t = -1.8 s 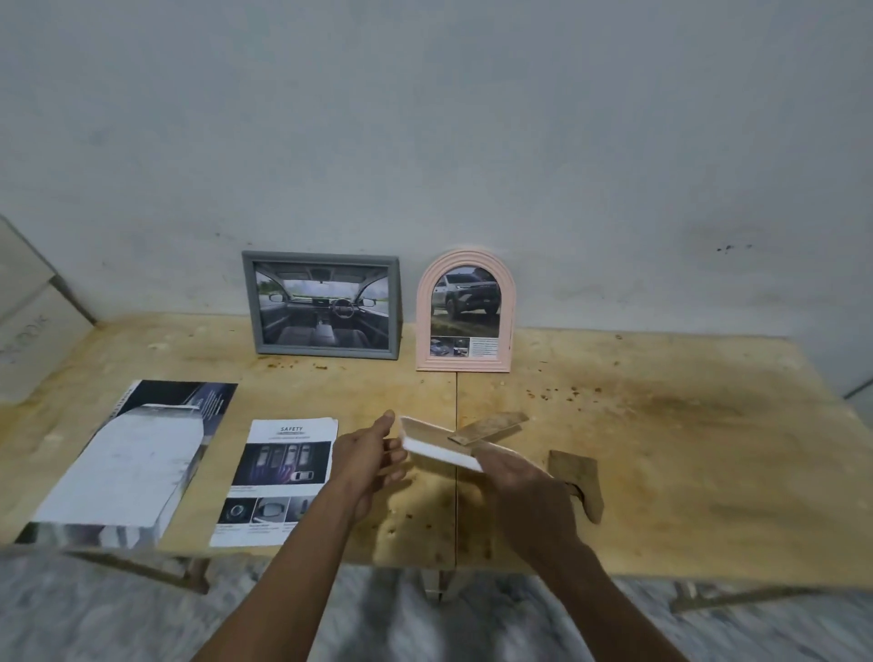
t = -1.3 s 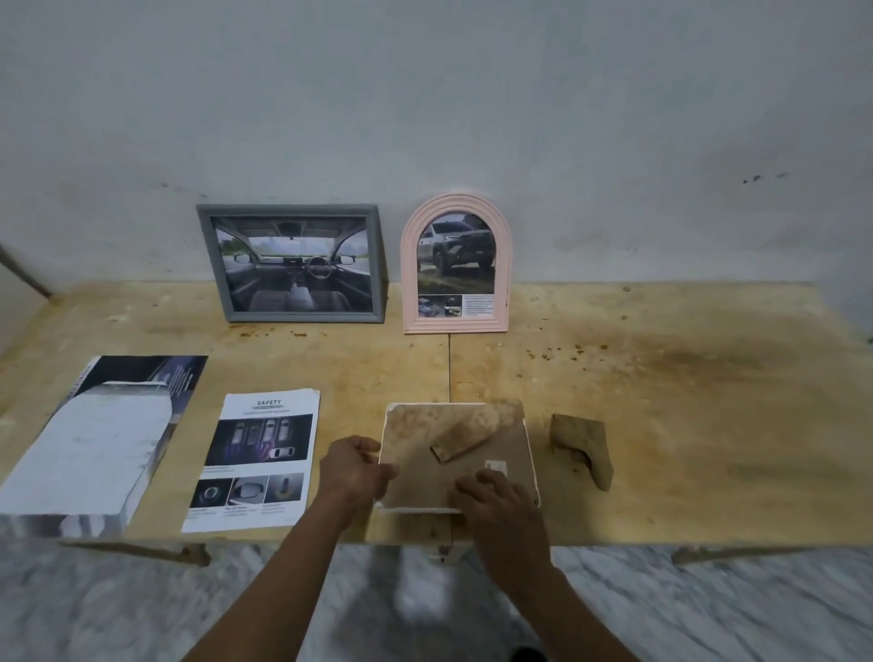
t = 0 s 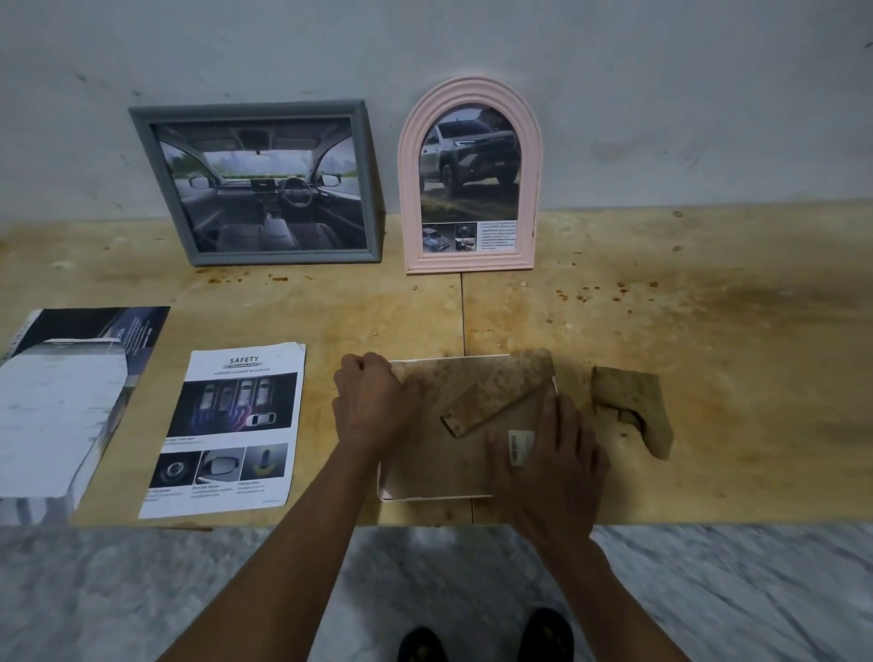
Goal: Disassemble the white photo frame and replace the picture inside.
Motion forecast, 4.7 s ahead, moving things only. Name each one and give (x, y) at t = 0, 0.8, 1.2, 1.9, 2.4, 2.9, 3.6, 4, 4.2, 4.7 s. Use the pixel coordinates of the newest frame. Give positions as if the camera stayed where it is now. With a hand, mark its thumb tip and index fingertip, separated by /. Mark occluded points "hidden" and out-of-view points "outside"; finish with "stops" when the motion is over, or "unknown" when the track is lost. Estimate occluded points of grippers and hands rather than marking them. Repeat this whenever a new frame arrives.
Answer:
brown backing board with stand: (468, 426) (458, 431) (414, 430) (423, 407) (608, 343) (627, 316) stops
left hand: (414, 373)/(385, 367) (399, 375)/(371, 405) (339, 368)/(335, 392) (338, 329)/(329, 349) (569, 344)/(547, 304) (606, 315)/(582, 299) (569, 317)/(534, 290) (432, 417)/(395, 400) (435, 443)/(390, 401) (432, 436)/(385, 404)
right hand: (496, 434)/(555, 391) (499, 432)/(555, 398) (534, 425)/(551, 396) (531, 389)/(546, 372) (696, 333)/(714, 317) (677, 308)/(705, 299) (665, 324)/(690, 299) (520, 435)/(529, 410) (499, 453)/(531, 425) (488, 463)/(516, 423)

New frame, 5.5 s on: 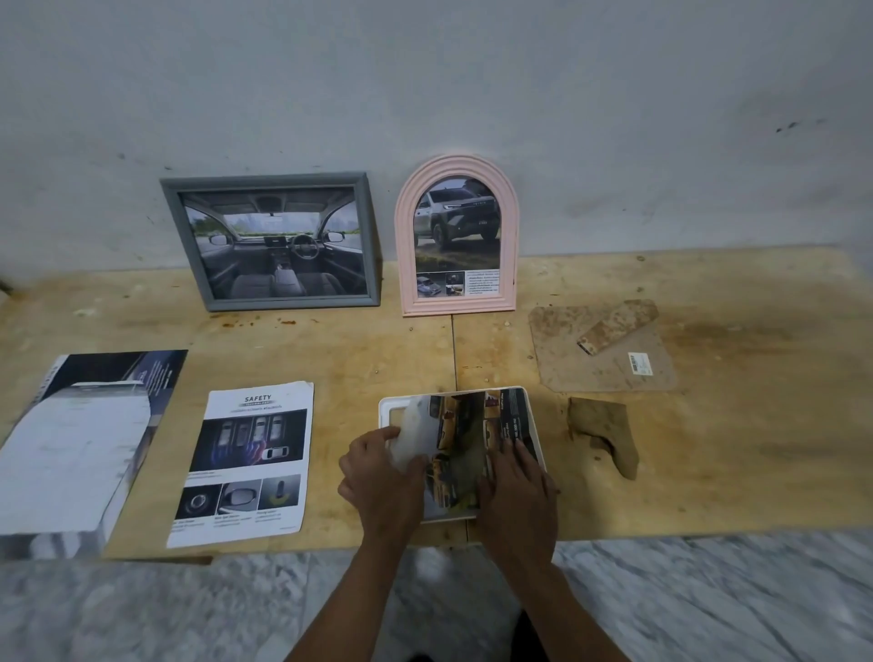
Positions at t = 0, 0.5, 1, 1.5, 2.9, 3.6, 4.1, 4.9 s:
picture of yellow trucks on grass: (464, 453) (454, 447) (455, 426) (342, 401) (80, 458) (70, 461) stops
safety brochure sheet with yellow pickup on reverse: (244, 461) (244, 461) (244, 461) (244, 461) (244, 461) (242, 459) (252, 458) (244, 439)
left hand: (422, 457)/(394, 432) (410, 441)/(392, 434) (397, 419)/(385, 411) (273, 424)/(260, 414) (5, 486)/outside (165, 455)/(159, 445) (207, 461)/(205, 464) (150, 404)/(198, 405)
right hand: (481, 491)/(492, 452) (493, 465)/(505, 439) (519, 426)/(543, 412) (437, 385)/(438, 383) (110, 444)/(125, 433) (259, 453)/(291, 439) (273, 465)/(304, 452) (350, 507)/(282, 459)

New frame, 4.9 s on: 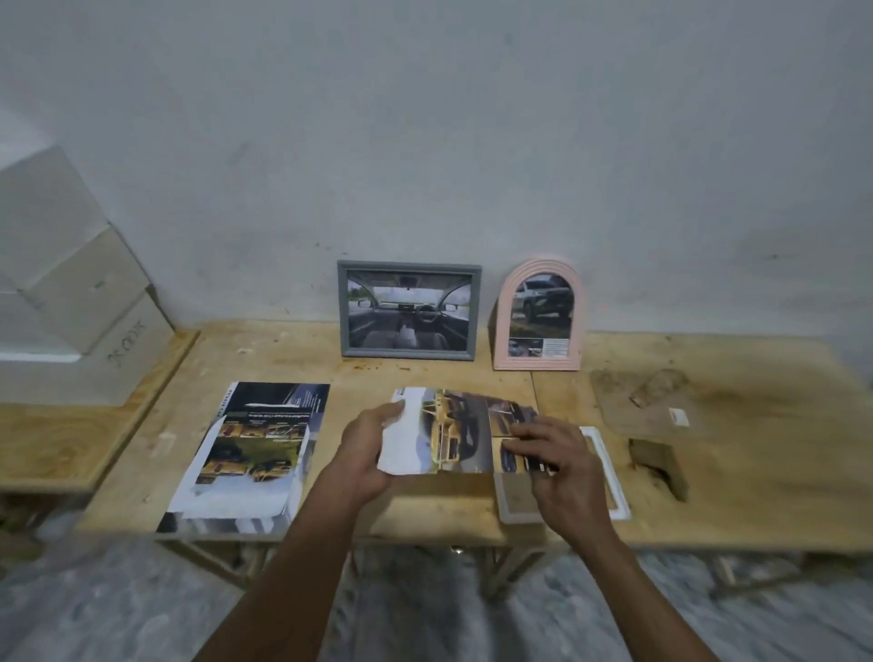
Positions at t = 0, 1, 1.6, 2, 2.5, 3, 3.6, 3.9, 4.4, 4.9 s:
safety brochure sheet with yellow pickup on reverse: (458, 434) (605, 482) (569, 472) (557, 473) (554, 471) (553, 472) (548, 466) stops
left hand: (403, 407)/(417, 412) (545, 474)/(546, 485) (521, 466)/(511, 465) (513, 465)/(495, 461) (506, 467)/(493, 460) (520, 472)/(490, 442) (525, 444)/(494, 421) (581, 408)/(559, 393) (633, 387)/(622, 394) (630, 378)/(608, 381)
right hand: (540, 476)/(507, 440) (654, 485)/(655, 458) (617, 467)/(618, 450) (604, 468)/(610, 457) (592, 470)/(608, 452) (588, 481)/(598, 461) (609, 462)/(621, 449) (674, 435)/(686, 421) (699, 404)/(704, 403) (700, 389)/(701, 398)

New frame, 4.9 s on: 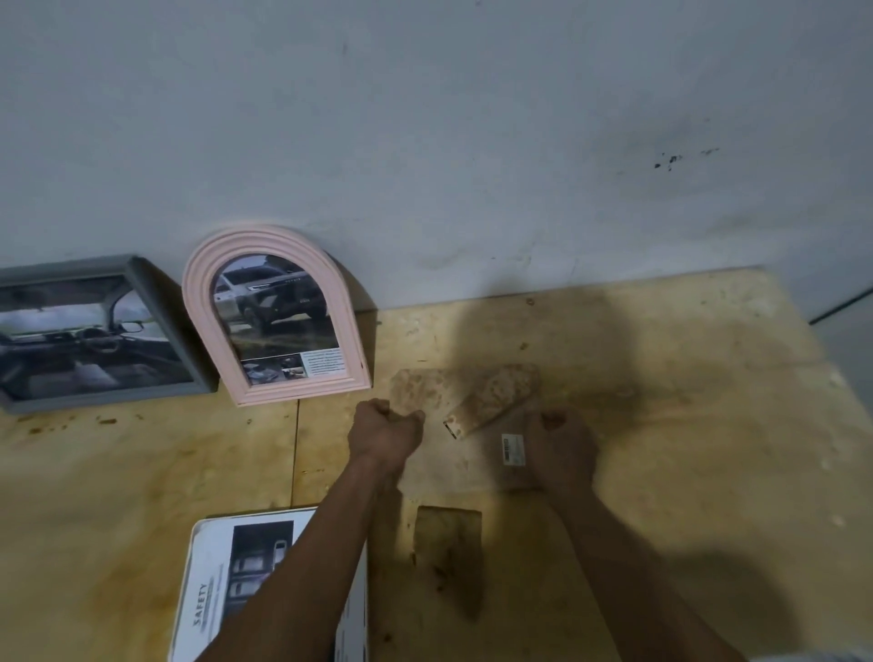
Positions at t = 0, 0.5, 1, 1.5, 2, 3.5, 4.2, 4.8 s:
brown backing board with stand: (468, 430) (420, 481) outside (328, 618) (303, 602) (271, 600) stops
left hand: (422, 410)/(396, 413) (352, 463)/(330, 448) outside (184, 625)/(175, 618) (187, 625)/(178, 615) (199, 631)/(182, 618) (262, 658)/(234, 555) (239, 651)/(220, 556)
right hand: (535, 411)/(541, 418) (457, 445)/(504, 435) (332, 659)/(396, 611) (356, 589)/(404, 553) (324, 579)/(389, 539) (332, 603)/(356, 568) (294, 613)/(322, 533) (284, 651)/(322, 571)

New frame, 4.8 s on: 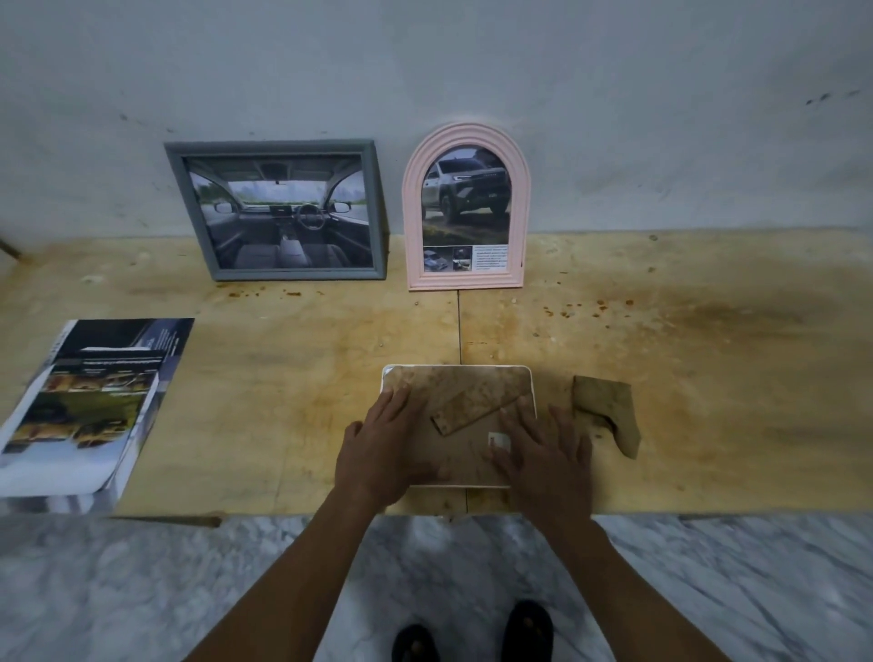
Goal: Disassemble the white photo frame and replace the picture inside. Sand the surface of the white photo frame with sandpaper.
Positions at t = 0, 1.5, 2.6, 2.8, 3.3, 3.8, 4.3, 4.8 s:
white photo frame: (458, 426) (475, 378) (458, 415) stops
safety brochure sheet with yellow pickup on reverse: hidden (475, 385) (457, 415) stops
brown piece of sandpaper: (608, 407) (608, 407) (608, 407) (608, 407) (603, 403) (557, 386) (403, 393) (395, 386)
left hand: (431, 464)/(416, 388) (391, 351)/(368, 356) (419, 449)/(406, 420) (418, 447)/(403, 419) (413, 450)/(405, 423) (388, 429)/(375, 422) (388, 430)/(361, 412) (388, 436)/(358, 418)
right hand: (493, 446)/(503, 408) (517, 422)/(515, 398) (476, 434)/(501, 411) (484, 435)/(508, 410) (585, 418)/(597, 399) (579, 361)/(573, 387) (416, 407)/(406, 388) (409, 404)/(396, 399)

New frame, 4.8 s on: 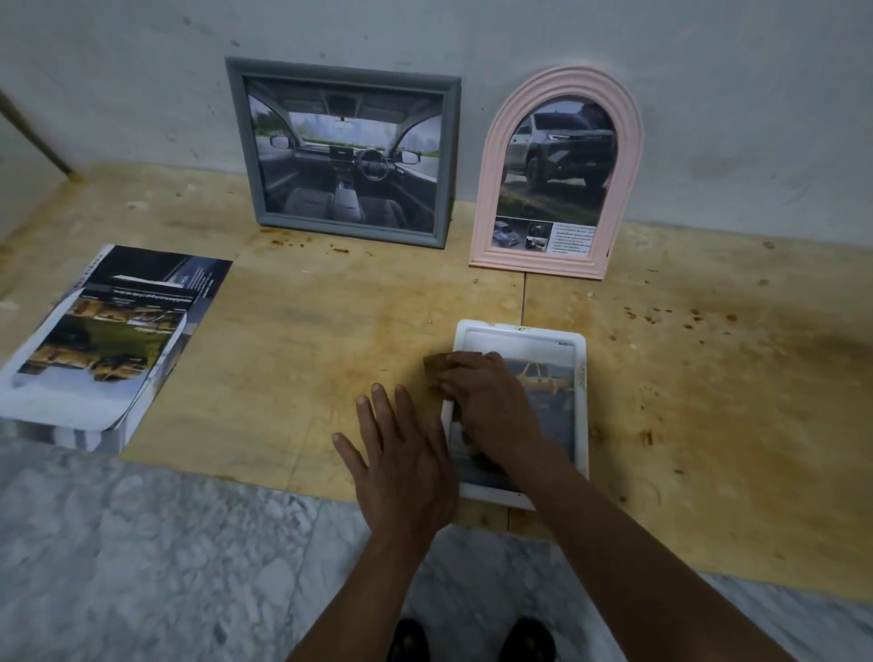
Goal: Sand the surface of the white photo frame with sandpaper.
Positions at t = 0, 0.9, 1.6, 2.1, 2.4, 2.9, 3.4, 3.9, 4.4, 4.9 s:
brown piece of sandpaper: (442, 370) (447, 342) (467, 324) (523, 333) (544, 339) (560, 340) (565, 375) (562, 413) (558, 460) (561, 481)
left hand: (427, 426)/(395, 399) (443, 388)/(420, 361) (442, 386)/(421, 357) (443, 386)/(421, 356) (444, 386)/(420, 356) (443, 386)/(417, 356) (440, 386)/(418, 359) (442, 386)/(419, 358) (442, 385)/(419, 358) (442, 389)/(424, 364)
right hand: (456, 393)/(441, 385) (460, 349)/(455, 344) (487, 348)/(475, 335) (547, 346)/(528, 336) (561, 355)/(557, 344) (570, 360)/(558, 352) (568, 402)/(564, 403) (574, 437)/(566, 438) (572, 491)/(559, 489) (559, 521)/(550, 485)

